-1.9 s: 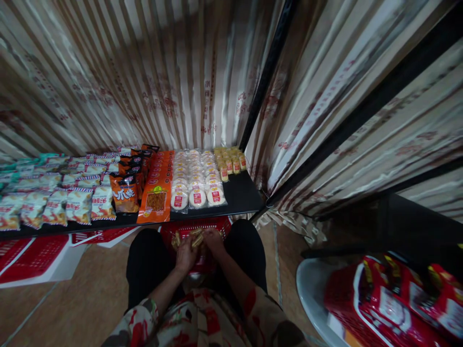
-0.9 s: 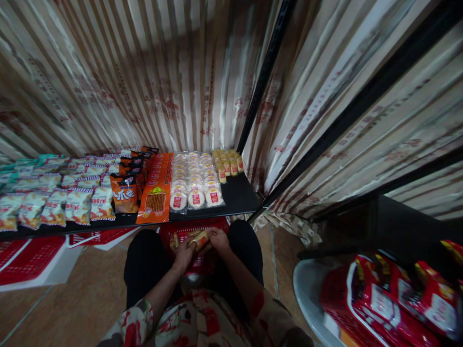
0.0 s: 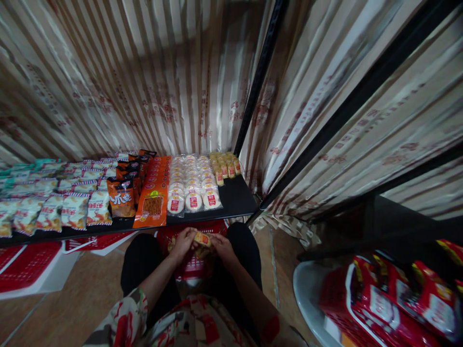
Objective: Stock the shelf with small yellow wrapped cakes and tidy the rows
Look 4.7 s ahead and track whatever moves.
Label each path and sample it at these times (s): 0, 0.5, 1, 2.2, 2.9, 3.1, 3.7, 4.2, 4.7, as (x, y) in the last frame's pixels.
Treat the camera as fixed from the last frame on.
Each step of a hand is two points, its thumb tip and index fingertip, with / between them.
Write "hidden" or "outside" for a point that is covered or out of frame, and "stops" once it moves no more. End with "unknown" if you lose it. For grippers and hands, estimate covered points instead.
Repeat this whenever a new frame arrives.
small yellow wrapped cake: (203, 239) (209, 230) (219, 223) (236, 198) (235, 189) (234, 188) (234, 181) (231, 176) (229, 174)
left hand: (198, 230)/(197, 234) (211, 226)/(208, 226) (218, 222)/(213, 225) (235, 201)/(234, 203) (231, 194)/(233, 192) (231, 193)/(232, 190) (233, 186)/(235, 184) (230, 181)/(229, 180) (231, 183)/(230, 180)
right hand: (209, 236)/(207, 238) (217, 232)/(215, 235) (226, 229)/(222, 228) (238, 209)/(237, 201) (237, 199)/(237, 193) (237, 197)/(236, 190) (235, 187)/(234, 182) (232, 182)/(233, 177) (230, 182)/(231, 179)

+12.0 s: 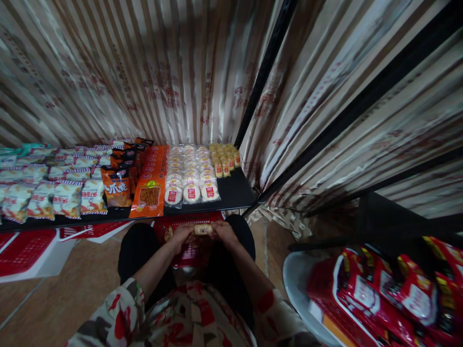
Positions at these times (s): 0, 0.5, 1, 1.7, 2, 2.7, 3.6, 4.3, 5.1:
small yellow wrapped cake: (203, 229) (215, 225) (221, 219) (225, 214) (229, 213) (234, 202) (237, 183) (240, 178) (243, 166)
left hand: (197, 228)/(196, 228) (208, 224)/(207, 222) (214, 217)/(215, 214) (222, 211)/(222, 208) (223, 212)/(224, 207) (231, 208)/(231, 202) (235, 191)/(235, 187) (237, 183)/(240, 180) (243, 166)/(242, 162)
right hand: (209, 223)/(211, 226) (223, 218)/(222, 219) (231, 218)/(229, 218) (233, 221)/(234, 221) (236, 217)/(238, 215) (240, 197)/(239, 196) (240, 184)/(240, 180) (239, 181)/(241, 176) (243, 174)/(246, 168)

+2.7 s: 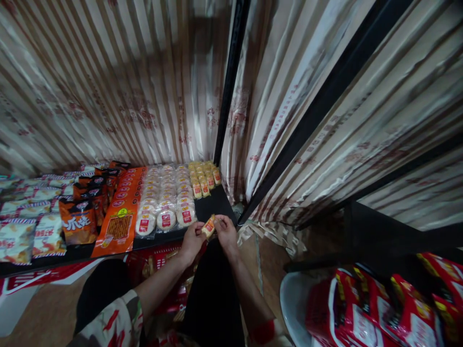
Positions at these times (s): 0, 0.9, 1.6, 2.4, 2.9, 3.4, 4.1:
small yellow wrapped cake: (209, 227) (214, 203) (218, 195) (222, 183) (223, 179) (223, 175) (222, 174)
left hand: (207, 234)/(206, 227) (212, 213)/(212, 208) (215, 203)/(218, 200) (219, 184)/(219, 180) (219, 181)/(220, 183) (220, 177)/(221, 178) (218, 175)/(218, 175)
right hand: (215, 221)/(216, 219) (216, 205)/(218, 200) (217, 201)/(219, 195) (221, 193)/(224, 186) (220, 194)/(225, 185) (218, 197)/(223, 184) (218, 195)/(221, 184)

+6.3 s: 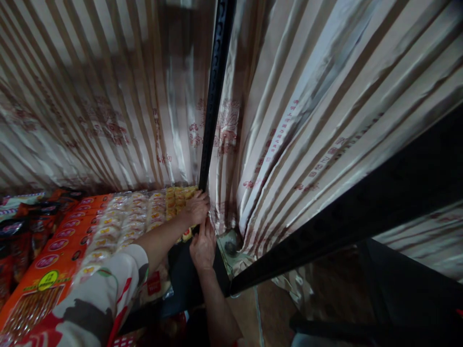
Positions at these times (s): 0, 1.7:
left hand: (208, 214)/(210, 212) (191, 295)/(198, 282)
right hand: (200, 237)/(204, 218) (192, 284)/(191, 267)

